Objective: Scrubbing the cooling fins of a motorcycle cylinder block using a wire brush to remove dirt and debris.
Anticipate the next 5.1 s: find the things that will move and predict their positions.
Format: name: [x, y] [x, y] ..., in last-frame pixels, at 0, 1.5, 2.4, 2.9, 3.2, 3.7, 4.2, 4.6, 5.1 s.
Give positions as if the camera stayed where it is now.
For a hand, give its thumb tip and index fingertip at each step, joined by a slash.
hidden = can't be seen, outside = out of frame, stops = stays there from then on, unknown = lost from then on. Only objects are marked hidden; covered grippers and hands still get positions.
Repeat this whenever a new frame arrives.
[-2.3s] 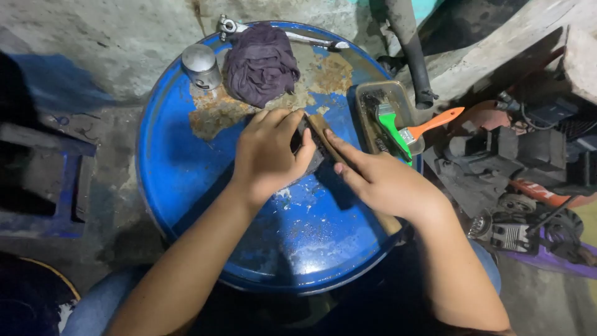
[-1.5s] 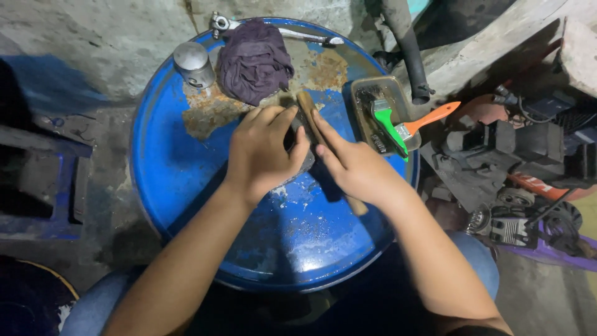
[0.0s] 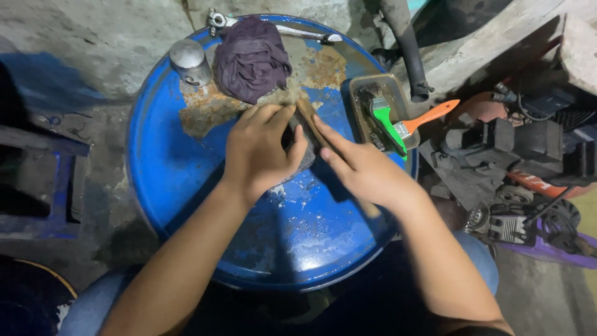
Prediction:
wooden-handled wire brush: [330, 151] [336, 155] [325, 157] [308, 158] [304, 160] [309, 155] [363, 164] [386, 159] [411, 172]
right hand: [324, 155]/[311, 125] [323, 154]/[313, 127] [324, 157]/[314, 130] [323, 154]/[313, 121] [319, 159]/[311, 123] [315, 154]/[307, 115] [356, 160]/[350, 126] [383, 144]/[365, 132] [385, 142]/[368, 138]

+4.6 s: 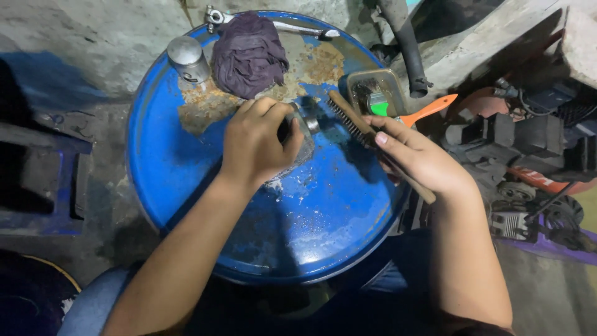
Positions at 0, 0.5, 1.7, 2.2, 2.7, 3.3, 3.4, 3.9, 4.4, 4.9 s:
black finned cylinder block: [289, 136] [288, 139] [292, 150] [288, 148] [268, 141] [267, 141] [267, 142] [269, 140] stops
wooden-handled wire brush: [377, 145] [410, 166] [402, 177] [398, 120] [394, 104] [380, 111] [379, 114] [387, 104] stops
left hand: [296, 119]/[292, 112] [295, 122]/[290, 114] [298, 119]/[286, 112] [297, 116]/[299, 97] [245, 124]/[241, 91] [258, 160]/[242, 103] [260, 163]/[241, 104] [268, 163]/[242, 105] [279, 156]/[258, 108] [279, 158]/[262, 110]
right hand: [379, 135]/[362, 124] [381, 132]/[364, 129] [363, 107]/[361, 110] [384, 97]/[391, 89] [391, 107]/[400, 91] [382, 114]/[394, 94] [378, 113]/[391, 94] [340, 115]/[342, 109] [323, 124]/[321, 127] [317, 125]/[318, 121]

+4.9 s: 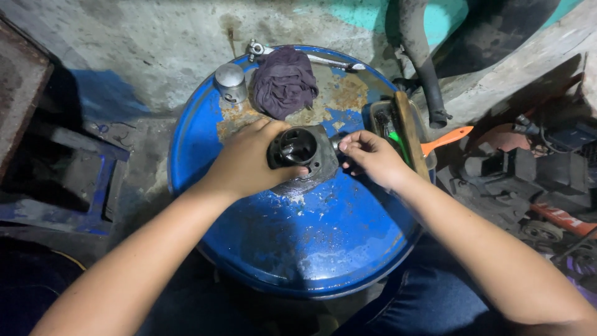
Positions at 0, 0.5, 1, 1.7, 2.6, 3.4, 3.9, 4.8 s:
black finned cylinder block: [301, 157] [303, 157] [308, 166] [343, 194] [317, 172] [309, 160] [311, 173] [293, 151]
left hand: [307, 173]/[294, 130] [307, 170]/[293, 130] [310, 181]/[297, 138] [341, 200]/[319, 167] [296, 147]/[305, 132] [287, 131]/[297, 139] [285, 148]/[292, 151] [265, 147]/[267, 148]
right hand: [341, 148]/[342, 144] [338, 143]/[336, 140] [345, 153]/[343, 151] [379, 167]/[377, 166] [352, 136]/[355, 140] [337, 119]/[345, 133] [329, 124]/[336, 138] [397, 115]/[390, 124]

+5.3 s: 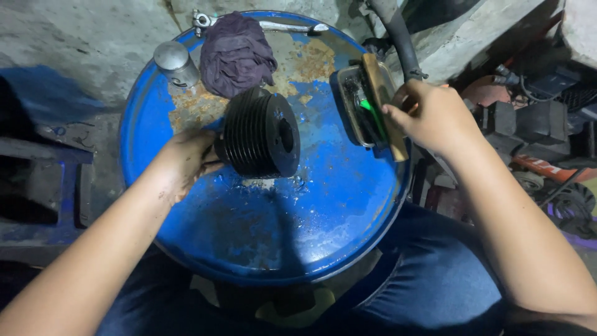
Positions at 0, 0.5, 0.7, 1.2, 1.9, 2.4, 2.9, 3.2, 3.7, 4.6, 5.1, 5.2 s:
wooden-handled wire brush: [384, 106] [372, 106] [366, 109] [292, 135] [179, 166] [173, 190] [220, 179] [263, 172] [284, 167] [303, 189] [296, 177] [297, 188]
left hand: [215, 134]/[220, 136] [216, 118]/[214, 106] [225, 121]/[224, 101] [253, 141]/[244, 99] [263, 166]/[253, 108] [264, 164]/[253, 109] [262, 163]/[252, 109] [261, 164]/[251, 111] [262, 163]/[252, 110] [265, 164]/[253, 109] stops
right hand: [387, 109]/[395, 104] [379, 127]/[393, 109] [383, 131]/[398, 106] [362, 133]/[364, 108] [302, 150]/[305, 106] [284, 165]/[288, 119] [290, 162]/[290, 120] [305, 156]/[305, 127] [307, 160]/[310, 129] [297, 198]/[303, 163] [303, 188]/[309, 154] [308, 199]/[312, 165]

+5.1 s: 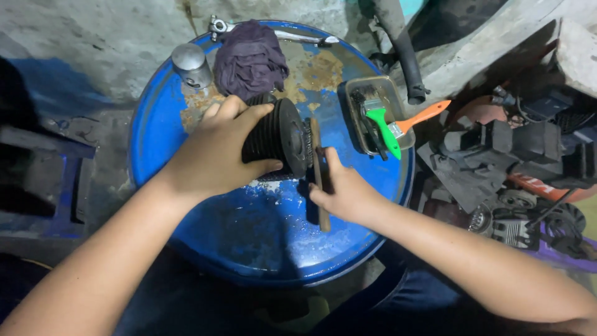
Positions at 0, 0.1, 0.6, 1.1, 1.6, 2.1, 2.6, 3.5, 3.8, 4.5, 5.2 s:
wooden-handled wire brush: [318, 174] [320, 184] [316, 189] [314, 187] [321, 175] [304, 174] [303, 182] [302, 174] [303, 155] [298, 162] [304, 152]
right hand: [310, 192]/[317, 159] [314, 203]/[319, 170] [310, 207]/[313, 174] [301, 203]/[312, 171] [315, 197]/[321, 150] [297, 203]/[300, 147] [294, 208]/[296, 149] [294, 193]/[297, 141] [292, 169]/[296, 123] [289, 177]/[294, 126] [293, 165]/[299, 118]

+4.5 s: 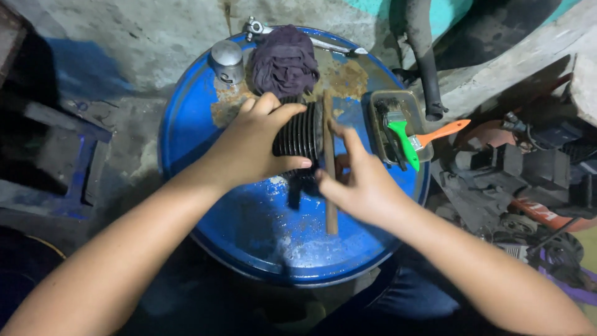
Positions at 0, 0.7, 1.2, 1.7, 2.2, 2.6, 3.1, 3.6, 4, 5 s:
wooden-handled wire brush: [329, 162] [335, 153] [333, 156] [332, 171] [329, 165] [331, 170] [329, 151] [331, 149] [331, 148] [330, 161]
left hand: [308, 166]/[303, 109] [306, 161]/[304, 106] [307, 153]/[303, 147] [294, 143]/[284, 134] [248, 129]/[256, 116] [261, 167]/[263, 133] [269, 163]/[266, 134] [268, 163]/[267, 139] [270, 161]/[265, 141] [270, 161]/[261, 139]
right hand: [320, 175]/[328, 127] [325, 164]/[333, 120] [323, 171]/[332, 124] [321, 190]/[329, 136] [319, 183]/[326, 131] [320, 190]/[327, 136] [322, 169]/[331, 121] [321, 164]/[329, 118] [323, 160]/[332, 116] [317, 174]/[325, 123]

